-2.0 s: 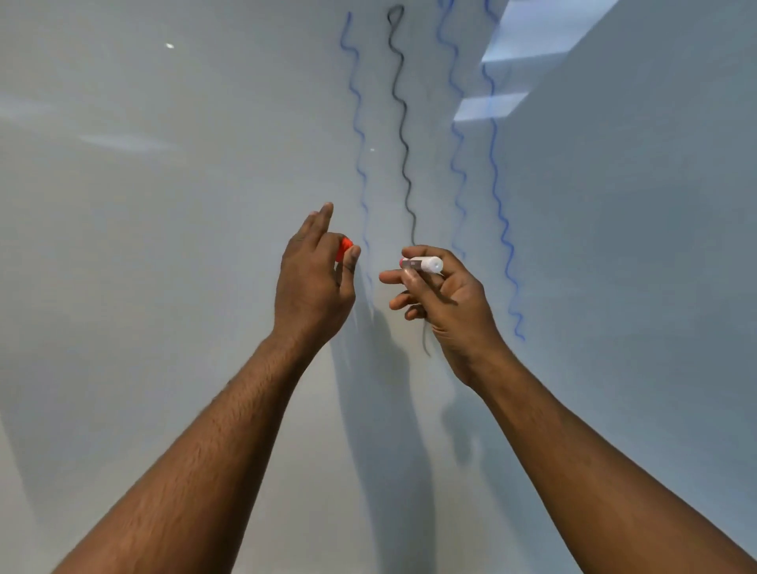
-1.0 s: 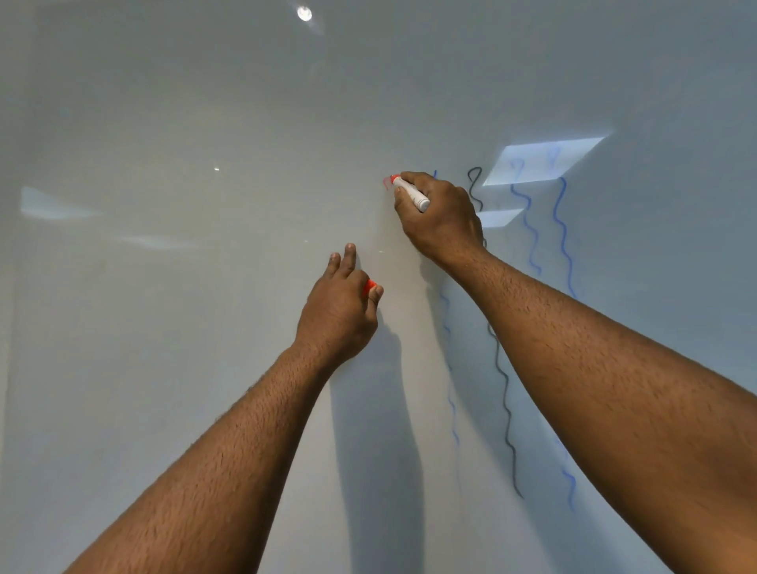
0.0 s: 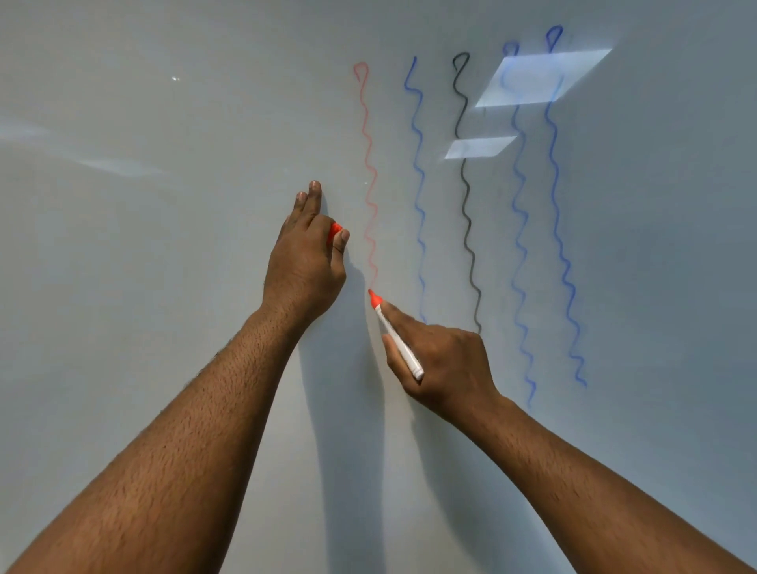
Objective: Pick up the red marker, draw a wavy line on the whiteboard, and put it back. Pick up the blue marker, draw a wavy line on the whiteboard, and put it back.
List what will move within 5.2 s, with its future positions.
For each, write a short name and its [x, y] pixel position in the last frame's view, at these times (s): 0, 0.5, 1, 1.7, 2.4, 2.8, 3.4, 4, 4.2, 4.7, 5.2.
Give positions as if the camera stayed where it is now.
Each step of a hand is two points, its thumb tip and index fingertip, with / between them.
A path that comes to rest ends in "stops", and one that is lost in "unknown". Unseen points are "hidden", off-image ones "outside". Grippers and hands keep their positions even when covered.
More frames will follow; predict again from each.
red marker: [396, 336] [421, 439] [452, 573] outside outside outside outside outside outside stops
left hand: [343, 230]/[336, 241] [342, 274]/[338, 285] [348, 507]/[361, 516] outside outside outside outside outside outside outside outside
right hand: [392, 334]/[387, 295] [413, 444]/[400, 409] [434, 572]/[436, 547] outside outside outside outside outside outside outside outside

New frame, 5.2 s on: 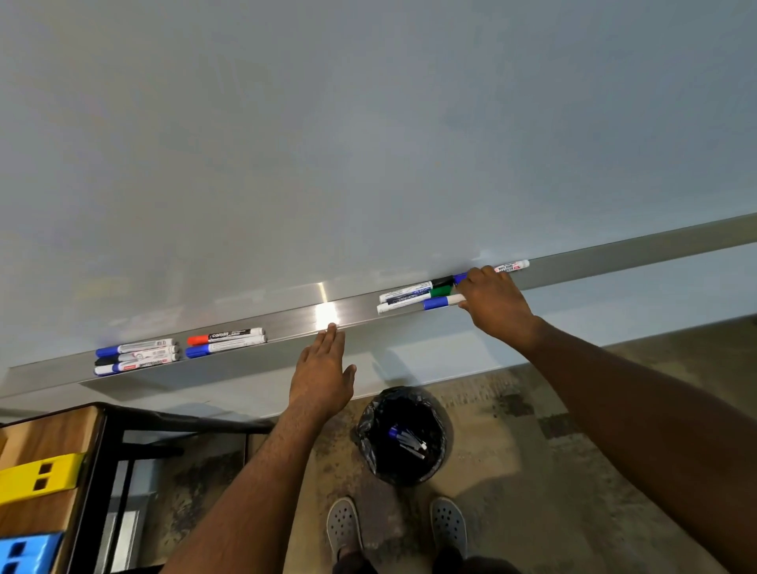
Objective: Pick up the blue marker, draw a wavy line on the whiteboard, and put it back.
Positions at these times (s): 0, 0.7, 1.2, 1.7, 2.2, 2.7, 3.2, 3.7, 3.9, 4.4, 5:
blue marker with plain white barrel: [453, 299] [493, 291] [454, 282] [396, 307] [464, 313] [467, 122] hidden hidden hidden hidden outside
left hand: [354, 359]/[338, 321] [371, 357]/[346, 321] [411, 293]/[411, 287] [374, 285]/[387, 288] [255, 304]/[268, 308] [357, 25]/outside unknown
right hand: [462, 300]/[464, 286] [499, 292]/[496, 276] [460, 289]/[460, 289] [402, 306]/[397, 313] [460, 317]/[452, 310] [446, 128]/[455, 83] unknown

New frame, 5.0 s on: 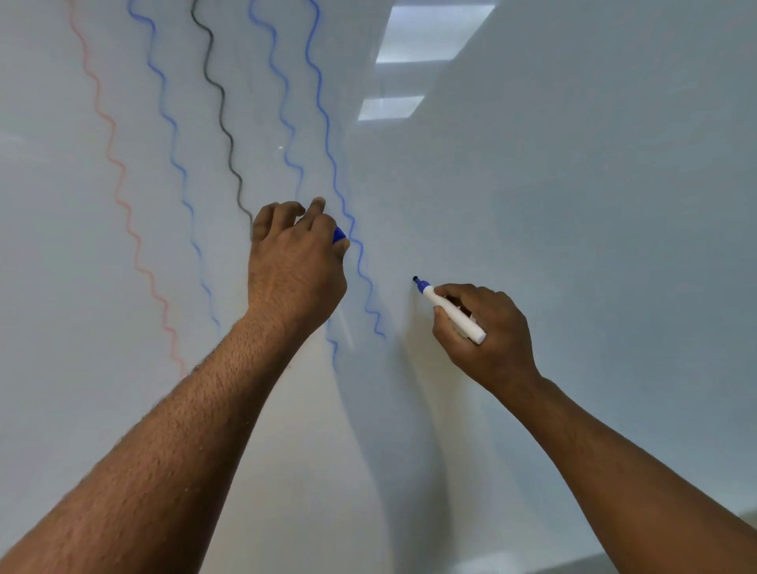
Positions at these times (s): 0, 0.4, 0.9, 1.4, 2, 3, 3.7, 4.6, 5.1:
blue marker with plain white barrel: [451, 311] [469, 374] [441, 569] outside outside outside hidden hidden hidden
left hand: [337, 238]/[319, 223] [358, 326]/[351, 323] [320, 554]/[325, 562] outside outside outside outside outside outside
right hand: [443, 306]/[440, 291] [457, 374]/[455, 363] [423, 573]/[420, 558] outside outside outside outside outside outside

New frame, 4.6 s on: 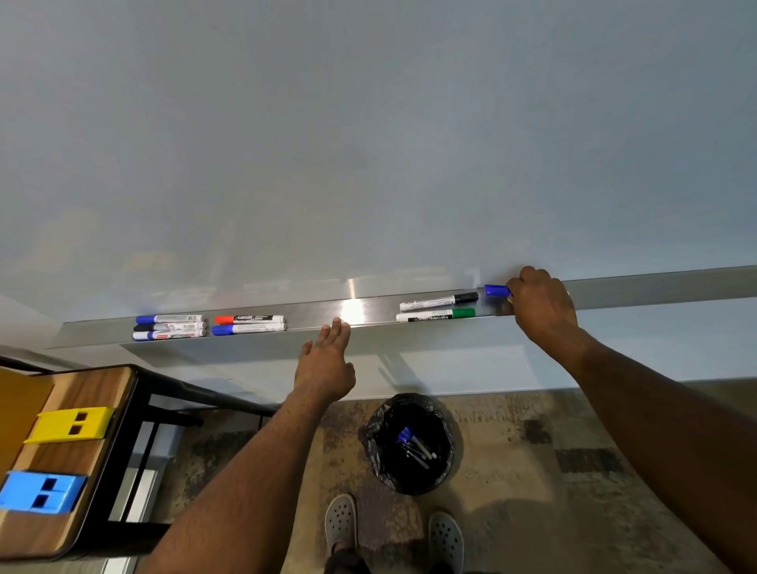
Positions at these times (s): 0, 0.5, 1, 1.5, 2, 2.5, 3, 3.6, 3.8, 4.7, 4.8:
blue marker with red-printed label: [518, 291] [460, 285] [415, 294] [450, 275] hidden hidden hidden hidden hidden [592, 197] [546, 255]
left hand: [347, 361]/[343, 317] [398, 312]/[395, 304] [404, 266]/[415, 276] [361, 181]/[363, 195] unknown
right hand: [517, 299]/[515, 285] [444, 291]/[455, 289] [403, 289]/[406, 311] [447, 268]/[444, 263] unknown

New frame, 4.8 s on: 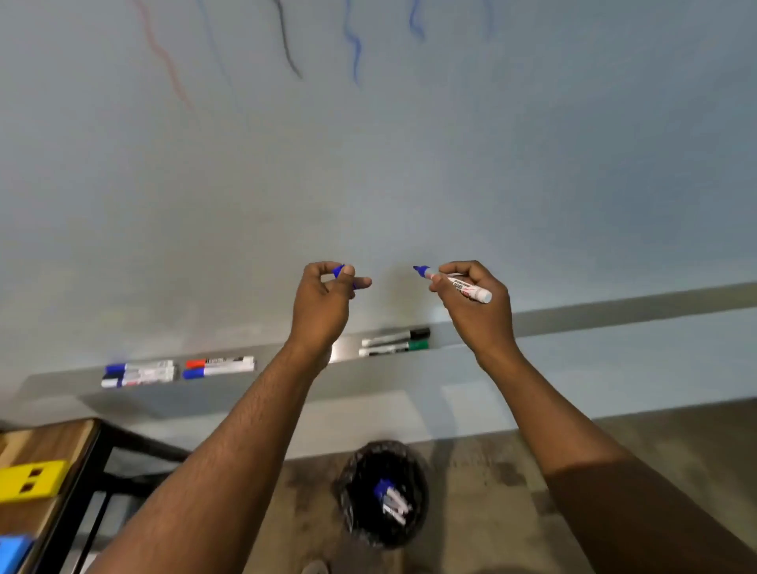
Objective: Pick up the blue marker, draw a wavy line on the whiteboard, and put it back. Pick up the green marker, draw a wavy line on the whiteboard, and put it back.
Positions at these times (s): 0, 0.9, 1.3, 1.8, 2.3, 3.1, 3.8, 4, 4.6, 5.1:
blue marker with red-printed label: [454, 284] [315, 404] [249, 386] [216, 353] stops
green marker: [394, 348] [394, 348] [394, 348] [394, 348] [394, 348] [401, 349] [403, 319] [416, 325] [461, 310] [426, 341]
left hand: [347, 265]/[344, 271] [269, 395]/[282, 395] [212, 377]/[216, 373] [198, 406]/[177, 381] [207, 401]/[191, 379] [325, 394]/[316, 356] [371, 314]/[381, 354] [373, 314]/[379, 352] [382, 303]/[393, 345] [389, 335]/[399, 347]
right hand: [435, 278]/[440, 277] [296, 403]/[293, 402] [255, 386]/[246, 383] [217, 361]/[223, 347] [252, 363]/[255, 361] [398, 353]/[390, 344] [407, 307]/[407, 316] [398, 310]/[403, 326] [442, 302]/[454, 311] [406, 331]/[404, 337]

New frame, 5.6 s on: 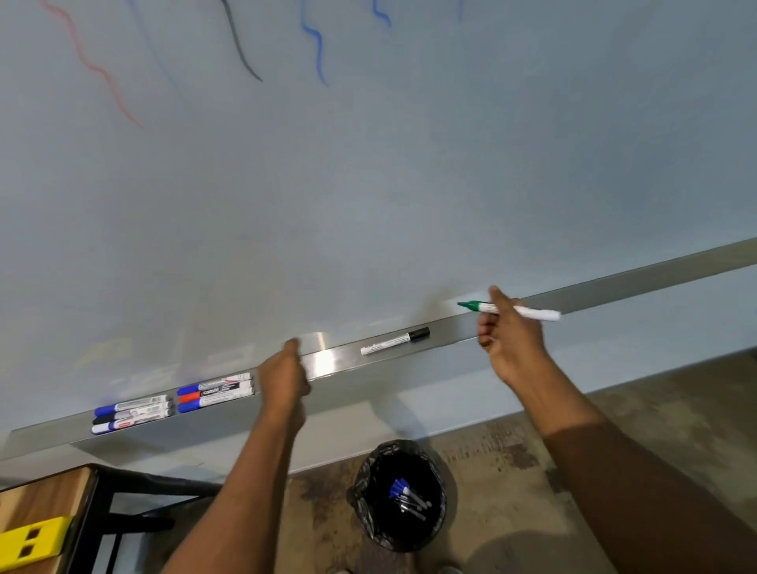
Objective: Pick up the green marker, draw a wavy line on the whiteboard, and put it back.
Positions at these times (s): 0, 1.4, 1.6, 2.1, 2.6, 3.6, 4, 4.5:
green marker: [510, 310] hidden hidden hidden outside [515, 235] [446, 366] [423, 389]

